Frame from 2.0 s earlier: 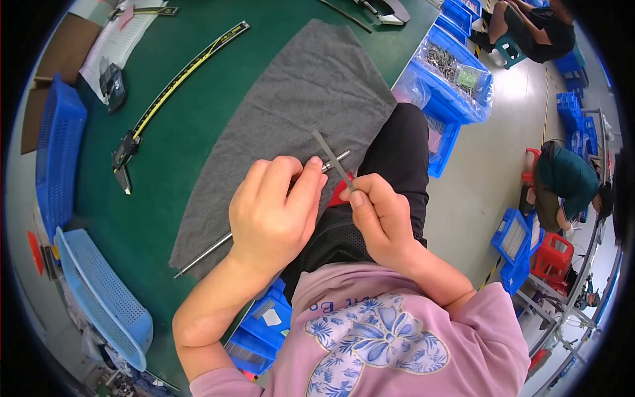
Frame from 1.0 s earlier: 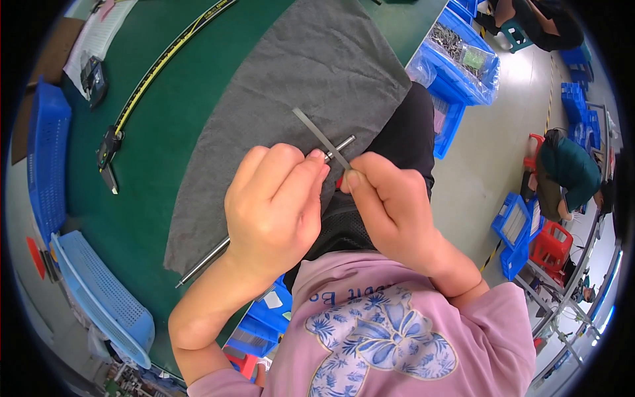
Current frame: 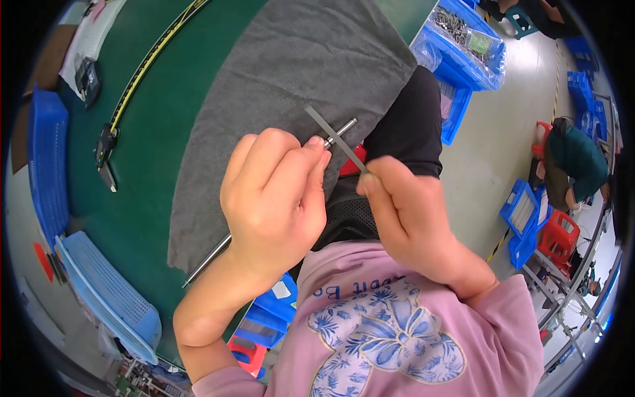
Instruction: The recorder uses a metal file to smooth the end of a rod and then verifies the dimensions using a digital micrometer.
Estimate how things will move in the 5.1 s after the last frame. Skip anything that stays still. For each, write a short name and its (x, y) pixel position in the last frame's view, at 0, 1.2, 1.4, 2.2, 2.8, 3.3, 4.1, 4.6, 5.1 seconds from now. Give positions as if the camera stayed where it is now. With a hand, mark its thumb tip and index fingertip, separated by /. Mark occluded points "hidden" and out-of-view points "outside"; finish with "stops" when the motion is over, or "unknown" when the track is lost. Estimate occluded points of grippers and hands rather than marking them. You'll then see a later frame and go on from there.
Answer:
flat metal file: (336, 139) (323, 128) (337, 142) (335, 142) (328, 136) (331, 137) (329, 137) (396, 144) (364, 142)
right hand: (356, 181)/(367, 180) (366, 174)/(366, 174) (375, 182)/(374, 183) (367, 183)/(367, 184) (353, 172)/(356, 172) (356, 173)/(360, 173) (352, 172)/(357, 172) (397, 184)/(395, 185) (386, 178)/(381, 181)

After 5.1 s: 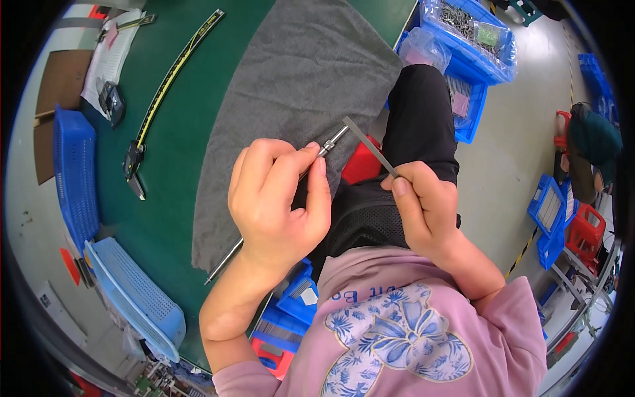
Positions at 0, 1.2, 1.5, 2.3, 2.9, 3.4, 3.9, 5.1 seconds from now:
steel rod with collar: (237, 246) (241, 252) (241, 252) (247, 249) (248, 248) (249, 249) (250, 250) hidden
flat metal file: (370, 146) (342, 155) (341, 158) (326, 149) (330, 150) (331, 152) (357, 175) (357, 176)
left hand: (313, 162)/(313, 154) (326, 172)/(321, 168) (328, 173)/(322, 170) (329, 173)/(320, 183) (331, 174)/(322, 182) stops
right hand: (394, 179)/(390, 183) (365, 193)/(365, 191) (366, 193)/(366, 189) (365, 183)/(361, 186) (368, 188)/(366, 191) (369, 193)/(367, 194) (384, 205)/(384, 208) (386, 210)/(387, 211)

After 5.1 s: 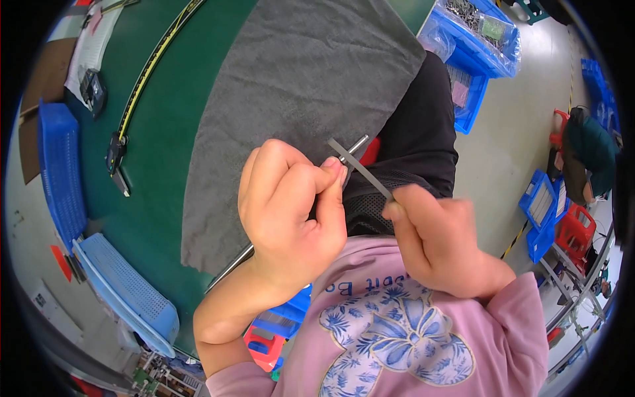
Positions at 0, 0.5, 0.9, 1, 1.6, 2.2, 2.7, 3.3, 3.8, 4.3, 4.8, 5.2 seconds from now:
steel rod with collar: hidden (245, 250) (244, 251) (245, 250) (246, 250) (244, 252) (302, 172) (309, 142) (168, 164) (235, 168) (206, 193) (221, 196)
flat metal file: (360, 169) (320, 129) (347, 157) (327, 136) (327, 136) (449, 47) (394, 73) (428, 21) (319, 126) (362, 80) (369, 76) (376, 118)
gray cloth: (296, 102) (296, 102) (296, 102) (296, 102) (296, 102) (296, 102) (284, 93) (294, 85) stops
right hand: (390, 207)/(391, 209) (360, 175)/(363, 178) (374, 190)/(374, 189) (363, 182)/(366, 179) (366, 182)/(372, 181) (421, 80)/(436, 60) (372, 105)/(378, 100) (408, 61)/(417, 37) (325, 180)/(302, 185) (362, 118)/(358, 122) (361, 123)/(354, 123) (390, 158)/(380, 171)

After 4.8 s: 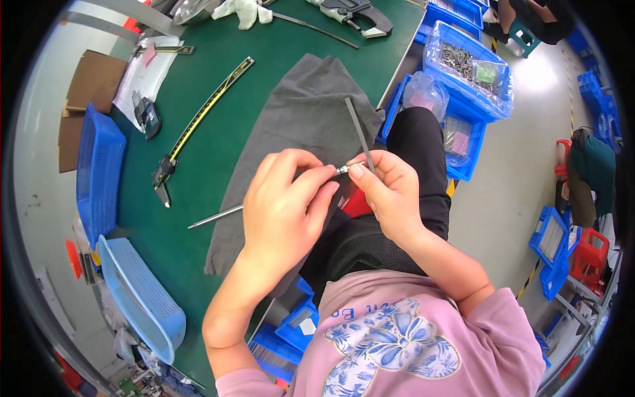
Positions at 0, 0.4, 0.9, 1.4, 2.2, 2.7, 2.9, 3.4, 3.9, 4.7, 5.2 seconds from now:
steel rod with collar: (238, 208) (248, 213) (252, 215) (258, 222) (260, 222) (260, 222) (259, 222) (261, 222) stops
flat metal file: (359, 132) (369, 165) (351, 167) (348, 163) (360, 179) (348, 163) (342, 154) (357, 174) (353, 171) (350, 170) (359, 171)
left hand: (327, 183)/(328, 172) (334, 179)/(330, 174) (338, 180)/(336, 170) (338, 179)/(338, 173) stops
right hand: (353, 167)/(350, 168) (379, 196)/(372, 207) (364, 199)/(359, 202) (363, 196)/(363, 201) (364, 211)/(371, 214) (367, 198)/(363, 203) (355, 190)/(364, 193) (374, 206)/(374, 209) (369, 202)/(367, 205) (367, 199)/(368, 199) (381, 206)/(391, 213)

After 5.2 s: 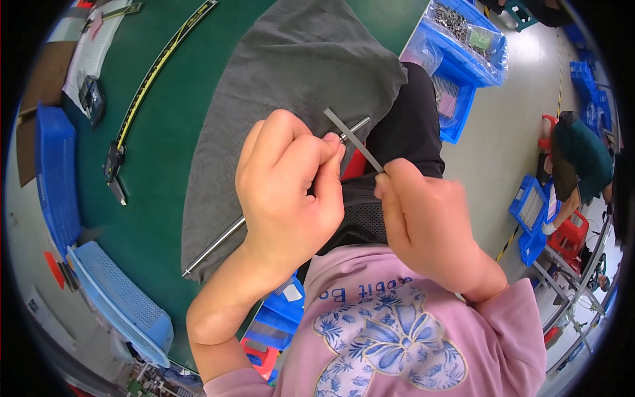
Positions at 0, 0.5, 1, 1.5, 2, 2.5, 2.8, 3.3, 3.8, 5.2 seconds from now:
flat metal file: (354, 140) (354, 137) (335, 119) (327, 116) (346, 138) (347, 142) (351, 146) (324, 112) (330, 116) (331, 109)
right hand: (383, 184)/(395, 193) (384, 181)/(396, 189) (364, 168)/(379, 173) (355, 163)/(362, 165) (362, 178)/(374, 183) (362, 180)/(367, 178) (368, 184)/(377, 183) (354, 160)/(366, 162) (353, 162)/(362, 162) (368, 158)/(376, 158)

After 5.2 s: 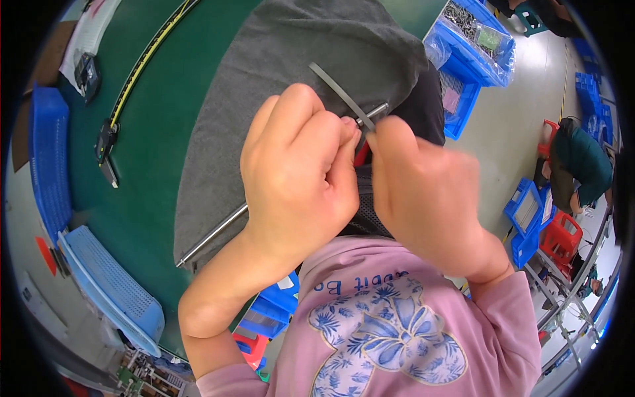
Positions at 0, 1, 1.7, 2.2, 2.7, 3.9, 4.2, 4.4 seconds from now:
flat metal file: (342, 95) (404, 150) (361, 70) (449, 36) (412, 79) (357, 113) (352, 107) (359, 116)
right hand: (378, 148)/(386, 150) (405, 180)/(408, 180) (359, 119)/(367, 120) (438, 83)/(433, 83) (442, 107)/(438, 113) (385, 155)/(388, 162) (385, 154)/(394, 163) (387, 160)/(396, 167)

